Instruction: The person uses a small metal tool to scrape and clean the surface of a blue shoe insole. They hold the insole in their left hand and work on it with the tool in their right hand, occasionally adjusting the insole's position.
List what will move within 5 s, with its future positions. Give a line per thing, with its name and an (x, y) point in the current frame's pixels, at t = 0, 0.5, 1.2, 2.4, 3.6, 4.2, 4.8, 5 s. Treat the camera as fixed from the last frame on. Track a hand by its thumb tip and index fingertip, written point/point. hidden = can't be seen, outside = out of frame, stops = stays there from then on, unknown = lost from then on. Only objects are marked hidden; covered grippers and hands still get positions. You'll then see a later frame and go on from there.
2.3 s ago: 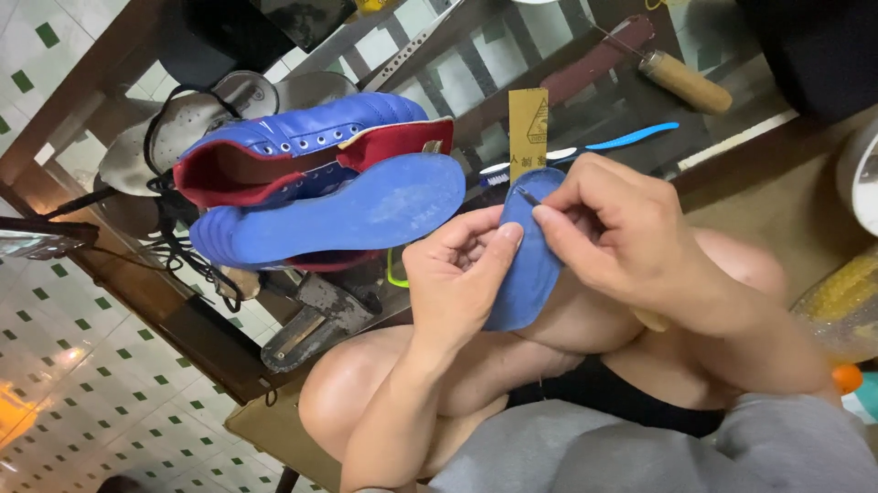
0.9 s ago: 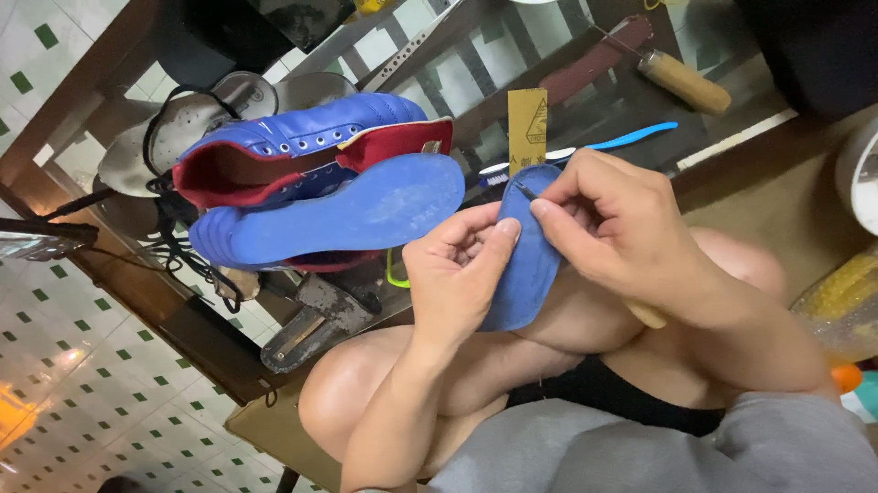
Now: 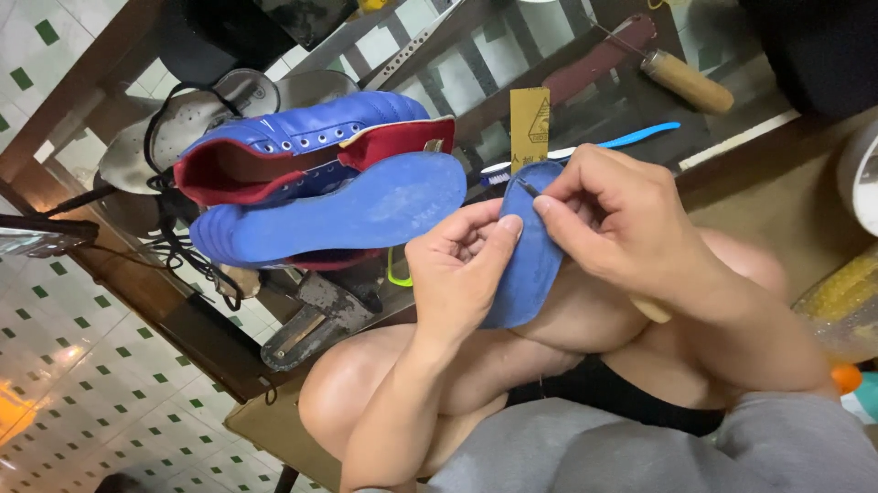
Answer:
metal scraper with wooden handle: (532, 192) (532, 202) (532, 196) (528, 207) (530, 200) (527, 212) (535, 183) (538, 185)

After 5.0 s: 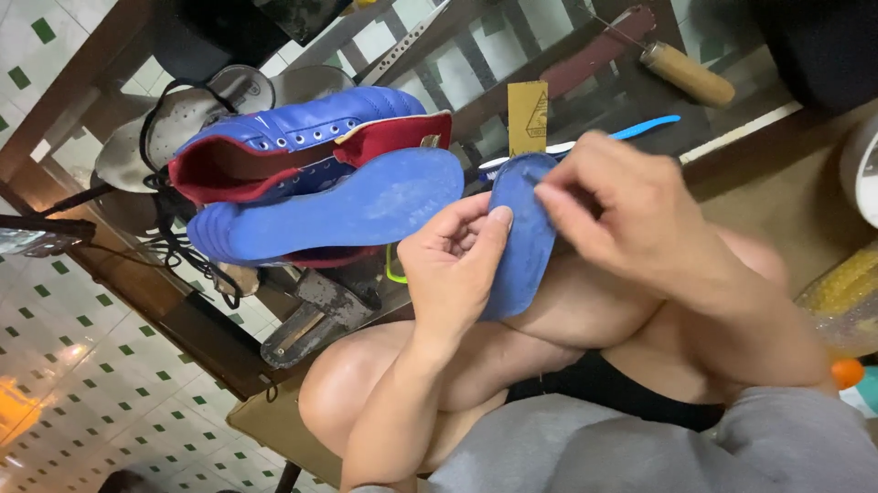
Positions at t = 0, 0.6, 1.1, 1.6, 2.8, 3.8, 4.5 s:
metal scraper with wooden handle: (535, 182) (547, 163) (526, 179) (528, 178) (524, 190) (524, 194) (530, 179)
right hand: (550, 198)/(555, 192) (567, 167)/(568, 163) (538, 179)/(537, 179) (541, 181)/(540, 180) (537, 196)/(536, 192) (542, 203)/(534, 199) (544, 183)/(543, 182)

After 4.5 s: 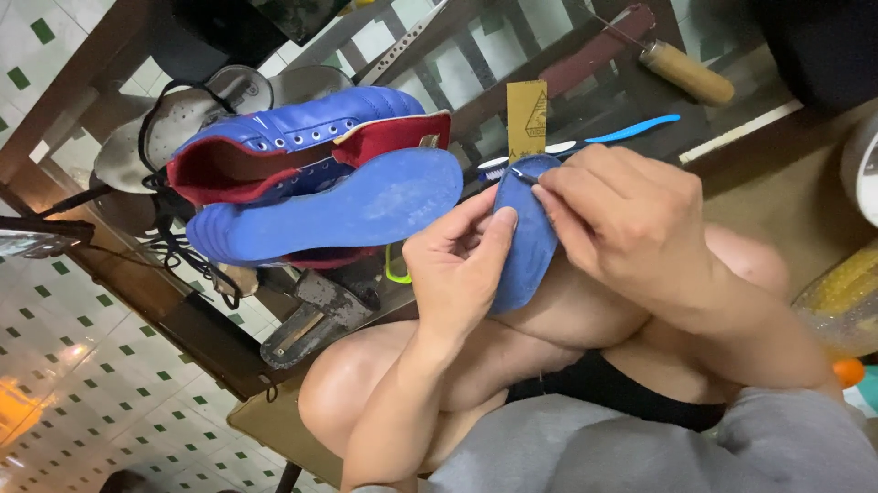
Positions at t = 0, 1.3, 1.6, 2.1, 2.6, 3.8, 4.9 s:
short blue shoe insole: (527, 236) (529, 235) (530, 234) (530, 235) (528, 236) (528, 233) (550, 248)
metal scraper with wooden handle: (530, 179) (530, 183) (533, 178) (530, 183) (526, 194) (569, 213) (650, 122)
left hand: (506, 221)/(504, 189) (507, 222)/(502, 189) (506, 221)/(504, 189) (507, 222)/(502, 188) (506, 221)/(504, 188) (508, 221)/(500, 187) (528, 227)/(528, 198)
right hand: (544, 183)/(542, 182) (544, 186)/(543, 185) (548, 184)/(548, 179) (546, 187)/(545, 181) (541, 196)/(535, 194) (532, 191)/(533, 171) (599, 113)/(619, 160)

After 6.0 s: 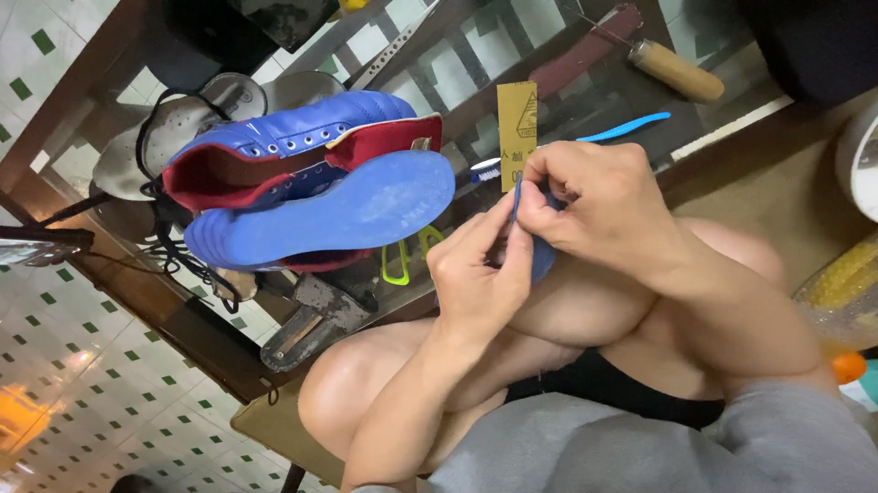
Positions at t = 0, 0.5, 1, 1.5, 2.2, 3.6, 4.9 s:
short blue shoe insole: (539, 246) (536, 250) (532, 245) (534, 250) (542, 244) (521, 245) (509, 230)
metal scraper with wooden handle: hidden (666, 82) (649, 60) (627, 77) (578, 143) (583, 69) (514, 176)
left hand: (520, 226)/(517, 192) (519, 224)/(521, 196) (511, 219)/(513, 193) (512, 220)/(515, 191) (519, 222)/(519, 194) (498, 217)/(498, 187) (483, 213)/(472, 174)
right hand: (533, 195)/(533, 185) (596, 80)/(616, 132) (579, 72)/(566, 76) (554, 108)/(573, 125) (530, 157)/(575, 179) (605, 59)/(590, 64) (558, 194)/(531, 162)

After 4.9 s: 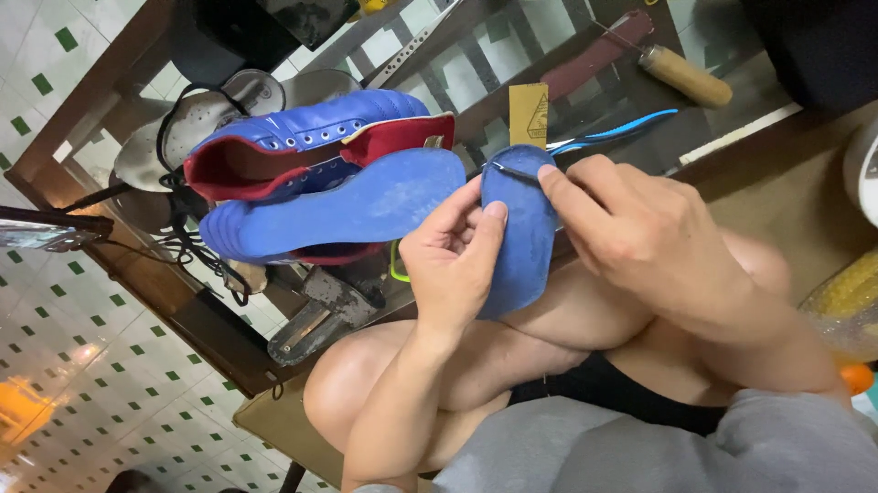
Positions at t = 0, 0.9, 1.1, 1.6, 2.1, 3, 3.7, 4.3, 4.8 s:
right hand: (571, 198)/(545, 166) (578, 210)/(542, 177) (581, 198)/(549, 166) (577, 207)/(543, 179) (582, 196)/(549, 168) (586, 197)/(549, 168) (582, 214)/(545, 185) stops

